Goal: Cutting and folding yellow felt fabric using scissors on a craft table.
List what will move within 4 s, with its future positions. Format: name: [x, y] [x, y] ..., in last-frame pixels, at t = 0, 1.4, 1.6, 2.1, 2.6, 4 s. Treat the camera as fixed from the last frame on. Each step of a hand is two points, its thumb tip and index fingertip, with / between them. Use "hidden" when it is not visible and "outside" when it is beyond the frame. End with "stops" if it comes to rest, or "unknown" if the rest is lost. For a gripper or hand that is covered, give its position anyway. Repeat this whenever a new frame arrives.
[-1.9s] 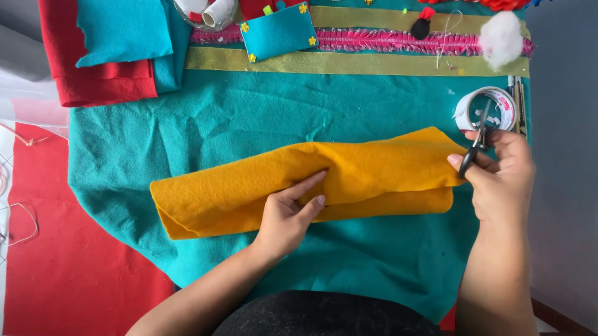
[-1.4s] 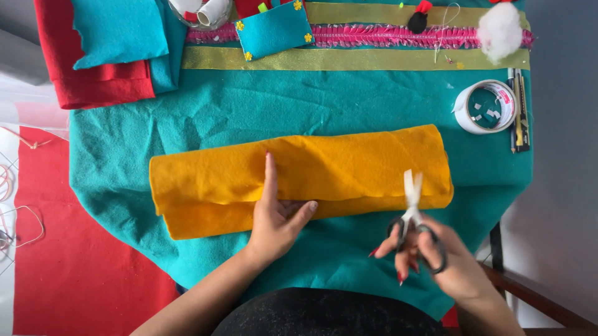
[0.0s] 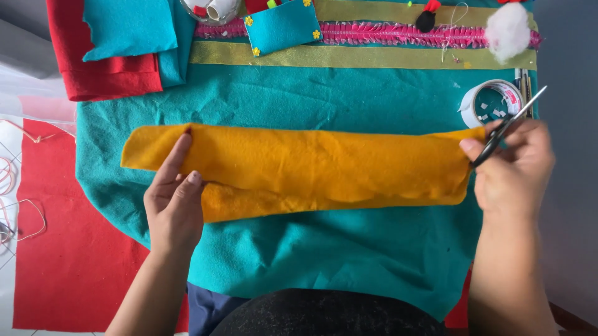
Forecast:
yellow felt fabric: [308, 170] [354, 134] stops
black-handled scissors: [505, 128] [361, 200] [364, 202] [368, 195] [364, 193] [364, 193]
left hand: [196, 175]/[185, 139] [339, 167]/[333, 145] [343, 170]/[338, 146] [352, 171]/[345, 159] [356, 171]/[346, 154] [361, 175]/[347, 154]
right hand: [466, 146]/[509, 139] [359, 204]/[351, 219] [362, 209]/[352, 221] [366, 203]/[354, 214] [363, 201]/[352, 215] [360, 201]/[352, 218]

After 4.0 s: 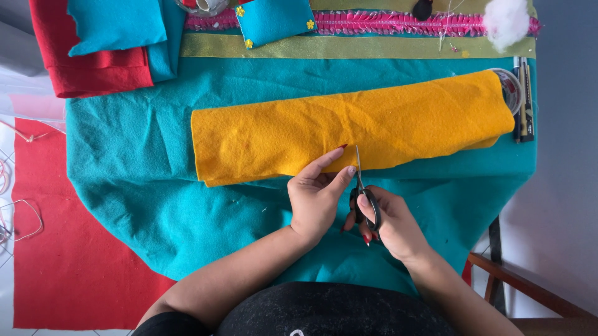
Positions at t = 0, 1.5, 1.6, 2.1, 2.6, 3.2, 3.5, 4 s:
black-handled scissors: [361, 187] [359, 182] [360, 182] [359, 181] [358, 174] [357, 173] [358, 172] [358, 160]
left hand: [358, 169]/[343, 147] [359, 173]/[345, 151] [358, 173]/[344, 151] [358, 172]/[345, 150] [354, 176]/[345, 156] [358, 177]/[347, 155] [359, 177]/[348, 154] [356, 181]/[346, 160]
right hand: [357, 195]/[349, 212] [351, 190]/[349, 206] [350, 191]/[348, 207] [350, 187]/[348, 207] [346, 174]/[350, 199] [345, 175]/[353, 200] [347, 176]/[353, 200] [348, 161]/[356, 193]

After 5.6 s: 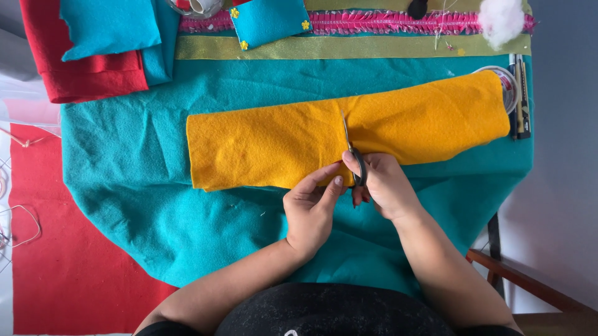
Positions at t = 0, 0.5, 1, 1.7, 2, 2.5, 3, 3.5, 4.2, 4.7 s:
yellow felt fabric: [343, 133] [342, 133] [342, 133] [344, 133] [345, 133] [342, 134] [340, 138] [340, 127] [359, 99] [361, 105]
black-handled scissors: [351, 150] [350, 146] [349, 145] [355, 177] [439, 197] [542, 127] [521, 129] [450, 150] [417, 124] [422, 220]
left hand: [342, 178]/[339, 163] [342, 177]/[337, 160] [336, 174]/[340, 161] [331, 180]/[337, 171] [314, 196]/[317, 182] [308, 194]/[303, 165] [323, 179]/[314, 146] [332, 135]/[313, 89] [337, 82]/[312, 36] [338, 208]/[338, 173]
right hand: [339, 152]/[354, 182] [335, 147]/[350, 178] [331, 145]/[344, 178] [350, 174]/[348, 201] [440, 207]/[422, 210] [483, 136]/[531, 122] [492, 153]/[532, 135] [420, 209]/[426, 135] [394, 137]/[411, 124] [428, 240]/[398, 238]

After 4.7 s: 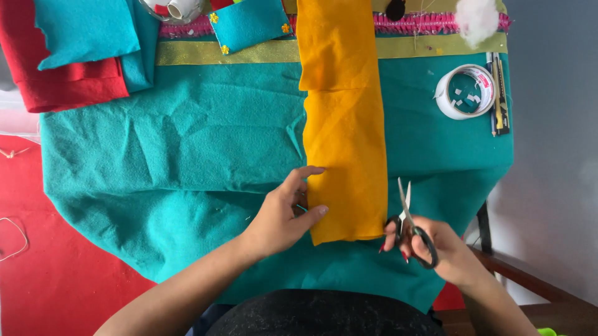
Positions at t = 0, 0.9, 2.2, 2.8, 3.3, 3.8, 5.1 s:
yellow felt fabric: [343, 105] [339, 112] [338, 110] [336, 103] [336, 103] [344, 98] [320, 168]
black-handled scissors: [406, 217] [427, 261] [490, 202] [411, 64] [430, 140] [418, 143] [418, 143]
left hand: [324, 208]/[322, 173] [344, 230]/[352, 208] [332, 227]/[340, 187] [318, 204]/[305, 162] [302, 136]/[282, 111] [327, 105]/[316, 106] [298, 101]/[267, 82]
right hand: [412, 236]/[385, 235] [451, 264]/[413, 279] [440, 193]/[448, 196] [379, 77]/[402, 66] [421, 157]/[434, 149] [373, 71]/[374, 80] [368, 98]/[366, 93]

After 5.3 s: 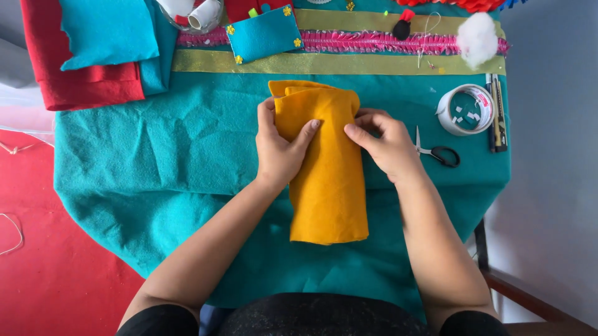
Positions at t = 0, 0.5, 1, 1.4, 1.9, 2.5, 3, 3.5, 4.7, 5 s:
black-handled scissors: [425, 151] [425, 151] [425, 151] [425, 151] [425, 151] [425, 151] [427, 152] [426, 163] [438, 158] [389, 154]
left hand: [311, 120]/[277, 97] [309, 112]/[287, 116] [305, 153]/[268, 93] [312, 158]/[309, 133] [334, 199]/[329, 147] [326, 192]/[302, 128] [327, 197]/[317, 149] [328, 196]/[317, 151] [304, 200]/[305, 153] [298, 170]/[271, 138]
right hand: [345, 128]/[353, 125] [346, 114]/[347, 130] [358, 122]/[343, 131] [343, 162]/[364, 114] [388, 125]/[406, 87] [339, 201]/[333, 165] [421, 172]/[444, 147] [424, 178]/[433, 170] [425, 170]/[419, 169] [371, 171]/[383, 154]

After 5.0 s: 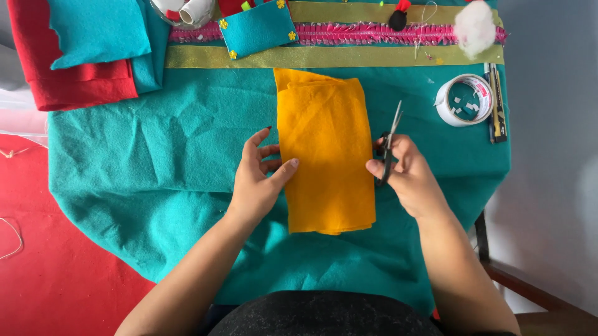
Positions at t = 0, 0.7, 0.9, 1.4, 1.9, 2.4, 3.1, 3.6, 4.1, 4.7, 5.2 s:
yellow felt fabric: [326, 152] [346, 133] [350, 130] [372, 126] [374, 125] [376, 134] [382, 125] [346, 107] [308, 116] [313, 105] [303, 108]
black-handled scissors: [389, 145] [456, 133] [454, 195] [400, 201] [392, 216] [385, 224] [396, 218] [363, 255] [438, 156] [387, 152] [390, 169]
left hand: [296, 165]/[268, 132] [331, 169]/[326, 143] [334, 169]/[326, 153] [347, 180]/[332, 143] [345, 183]/[332, 141] [346, 223]/[334, 149] [349, 184]/[348, 152] [329, 163]/[316, 139] [285, 111]/[239, 77] [288, 117]/[247, 83] [304, 161]/[255, 116]
right hand: [371, 163]/[383, 146] [414, 158]/[453, 127] [493, 261]/[399, 222] [432, 255]/[354, 236] [403, 277]/[344, 225] [400, 288]/[340, 227] [406, 293]/[353, 250] [363, 313]/[346, 263] [411, 181]/[422, 174] [361, 173]/[377, 151] [399, 185]/[370, 186]

